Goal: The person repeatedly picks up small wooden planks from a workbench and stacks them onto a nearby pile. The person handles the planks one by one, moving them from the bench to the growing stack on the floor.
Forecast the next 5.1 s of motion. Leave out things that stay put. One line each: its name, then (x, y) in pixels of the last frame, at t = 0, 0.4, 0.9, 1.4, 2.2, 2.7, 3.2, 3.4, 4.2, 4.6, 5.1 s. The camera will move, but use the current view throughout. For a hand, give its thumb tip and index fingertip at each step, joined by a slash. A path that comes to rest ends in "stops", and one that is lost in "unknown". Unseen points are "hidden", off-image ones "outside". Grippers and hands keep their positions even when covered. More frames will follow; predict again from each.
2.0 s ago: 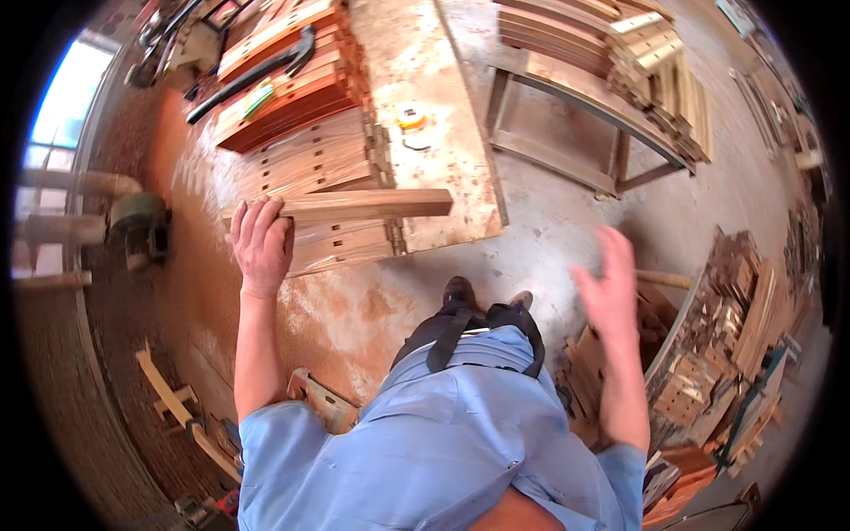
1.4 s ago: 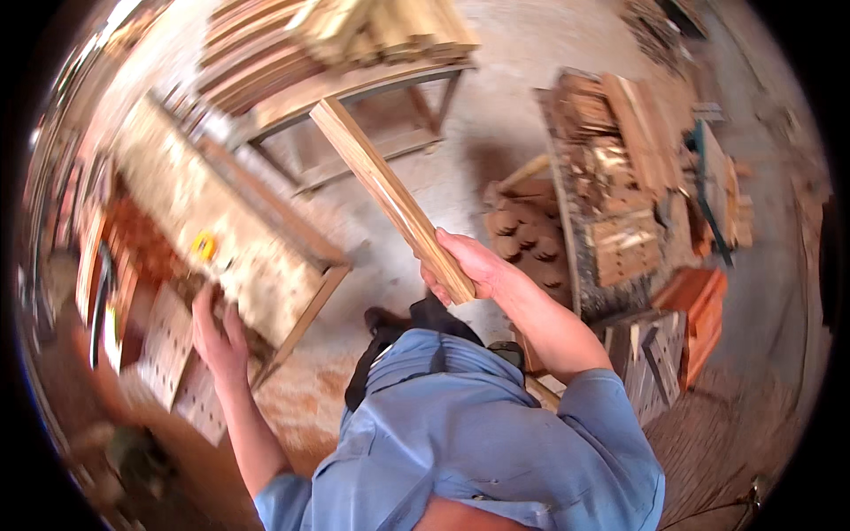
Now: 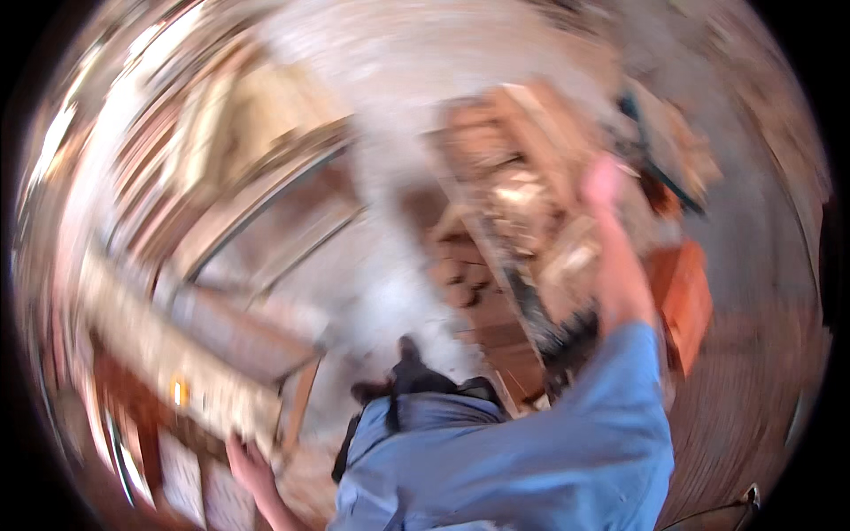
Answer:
tan slotted wooden plank: (195, 477) (195, 477) (200, 470) (199, 489) (233, 422) (318, 319) (399, 293) (420, 291) (447, 238) (453, 229) (470, 249)
left hand: (249, 442)/(233, 429) (218, 476)/(206, 473) (203, 499)/(195, 496) (197, 518)/(196, 519) (210, 445)/(198, 444) (237, 431)/(222, 422) (241, 427)/(229, 416) (245, 424)/(233, 414) stops
right hand: (595, 168)/(599, 169) (548, 190)/(555, 184) (465, 257)/(469, 250) (396, 314)/(400, 306) (299, 427)/(275, 402) (349, 370)/(355, 349) (428, 322)/(394, 346) (445, 320)/(407, 340) (442, 312)/(466, 289) (450, 302)/(477, 280) (494, 273)/(462, 283)

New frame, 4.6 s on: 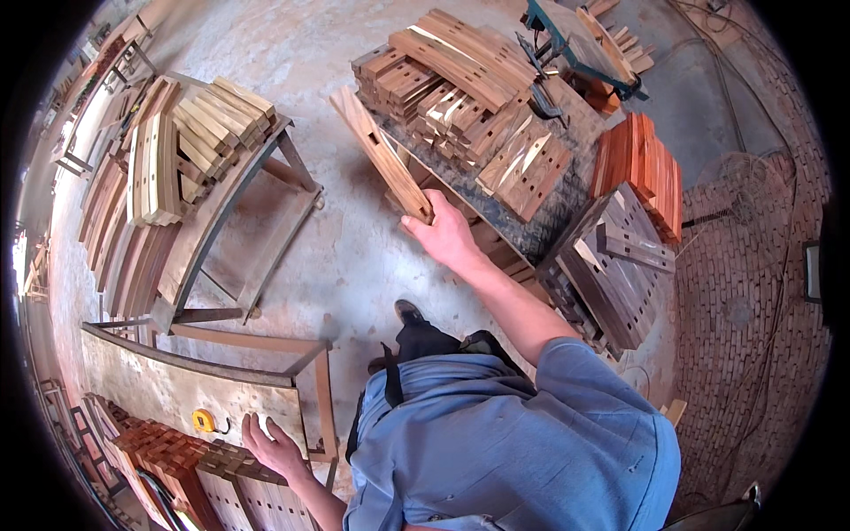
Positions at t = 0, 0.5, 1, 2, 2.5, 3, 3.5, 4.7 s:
tan slotted wooden plank: (385, 159) (404, 166) (411, 156) (402, 106) (449, 50) (446, 55) hidden hidden
brown slotted wooden plank: (245, 510) (245, 510) (245, 510) (245, 510) (245, 510) (245, 510) (245, 510) (269, 444)
right hand: (406, 222)/(425, 196) (432, 176)/(406, 196) (426, 169)/(408, 188) (429, 152)/(446, 139) (469, 76)/(482, 72) (488, 68)/(494, 63) (451, 94)/(460, 88) (293, 434)/(258, 426)

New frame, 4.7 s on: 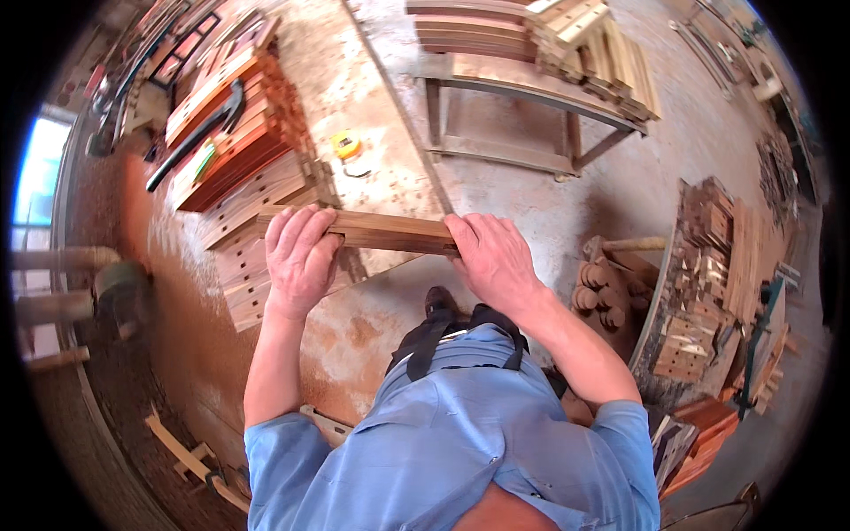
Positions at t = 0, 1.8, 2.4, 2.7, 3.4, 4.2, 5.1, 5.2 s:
brown slotted wooden plank: (365, 230) (739, 257) hidden hidden hidden hidden hidden hidden
brown slotted wooden plank: (255, 206) (255, 206) (255, 213) (259, 218) (633, 186) (747, 252) hidden hidden
left hand: (335, 237)/(333, 237) (292, 246)/(279, 230) (231, 241)/(226, 233) (234, 241)/(231, 240) (390, 196)/(380, 169) (376, 229)/(364, 204) (232, 230)/(224, 221) (230, 231)/(224, 221)
right hand: (456, 265)/(457, 223) (731, 280)/(736, 282) (661, 273)/(664, 275) (607, 257)/(616, 245) (609, 250)/(617, 248) (730, 278)/(737, 282) (667, 285)/(669, 287) (660, 293)/(661, 294)

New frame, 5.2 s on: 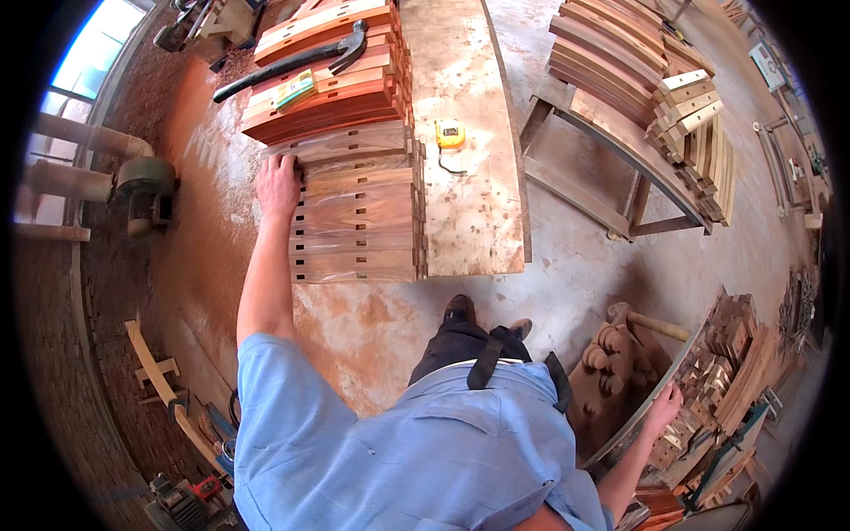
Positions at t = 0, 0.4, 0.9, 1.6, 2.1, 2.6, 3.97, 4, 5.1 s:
dark-streaked slotted wooden plank: (335, 150) (328, 167) (467, 242) (788, 365) (752, 394) (753, 385) hidden hidden (753, 391)
grey-brown slotted wooden plank: (336, 134) (336, 134) (336, 134) hidden hidden hidden (335, 140) (337, 140) (727, 309)
left hand: (293, 173)/(290, 160) (285, 183)/(284, 181) (437, 237)/(437, 239) (531, 237)/(541, 213) (558, 253)/(556, 232) (538, 244)/(543, 224) (313, 149)/(315, 136) (316, 150)/(319, 135) (558, 266)/(575, 248)
right hand: (670, 383)/(670, 384) (649, 358)/(653, 357) (539, 311)/(559, 275) (763, 392)/(759, 392) (733, 420)/(732, 427) (735, 413)/(738, 415) (695, 349)/(696, 343) (692, 347)/(693, 341) (694, 352)/(692, 356)

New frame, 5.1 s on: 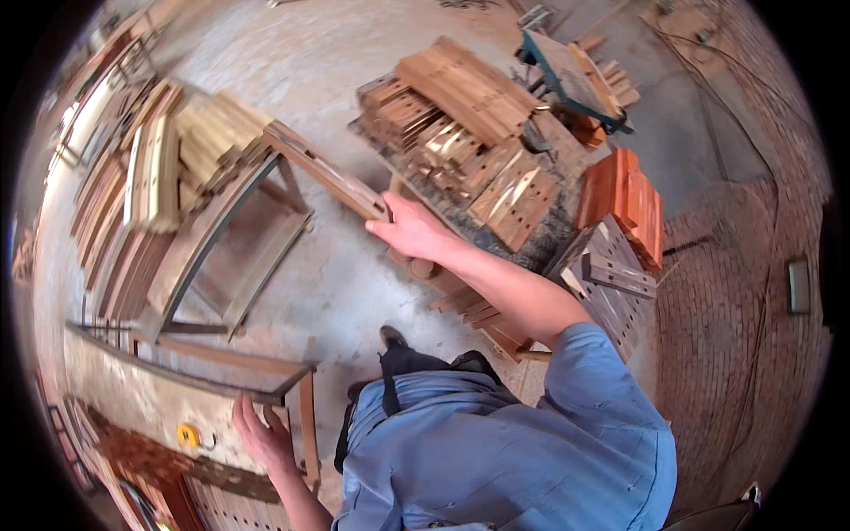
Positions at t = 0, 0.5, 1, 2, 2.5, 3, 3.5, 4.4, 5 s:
grey-brown slotted wooden plank: (332, 173) (406, 106) (439, 109) (488, 96) (500, 79) (551, 155) (550, 222) (508, 188) (506, 179)
left hand: (264, 405)/(246, 392) (264, 384)/(247, 371) (271, 384)/(254, 370) (276, 392)/(258, 376) (270, 393)/(253, 379) (254, 395)/(238, 384) (248, 393)/(233, 382) (268, 406)/(252, 397) (277, 429)/(262, 422)
right hand: (375, 230)/(387, 223) (447, 156)/(463, 134) (464, 138)/(457, 147) (507, 107)/(496, 117) (507, 112)/(507, 115) (526, 174)/(541, 180) (532, 236)/(538, 246) (498, 199)/(506, 208) (487, 200)/(492, 202)

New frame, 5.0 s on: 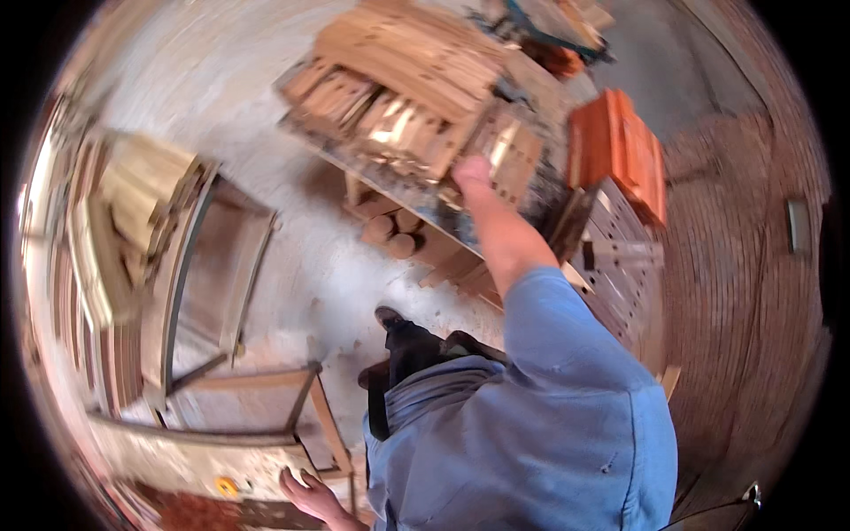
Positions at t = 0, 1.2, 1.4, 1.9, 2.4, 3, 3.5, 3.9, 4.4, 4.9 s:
slotted wooden plank with pale edge: hidden (342, 530) outside outside outside (247, 490) (487, 235) (497, 180) (501, 167) hidden
left hand: (298, 471)/(282, 467) outside/(352, 530) outside/(344, 530) outside outside (301, 517)/(285, 511) (286, 476)/(276, 464) (265, 464)/(256, 453) (278, 476)/(269, 470) (316, 501)/(322, 495)
right hand: (463, 171)/(469, 172) (335, 352)/(341, 352) (321, 366)/(327, 366) (320, 462)/(309, 455) (342, 520)/(329, 522) (303, 504)/(295, 493) (465, 273)/(462, 266) (486, 189)/(498, 197) (481, 165)/(494, 176) (428, 260)/(428, 271)

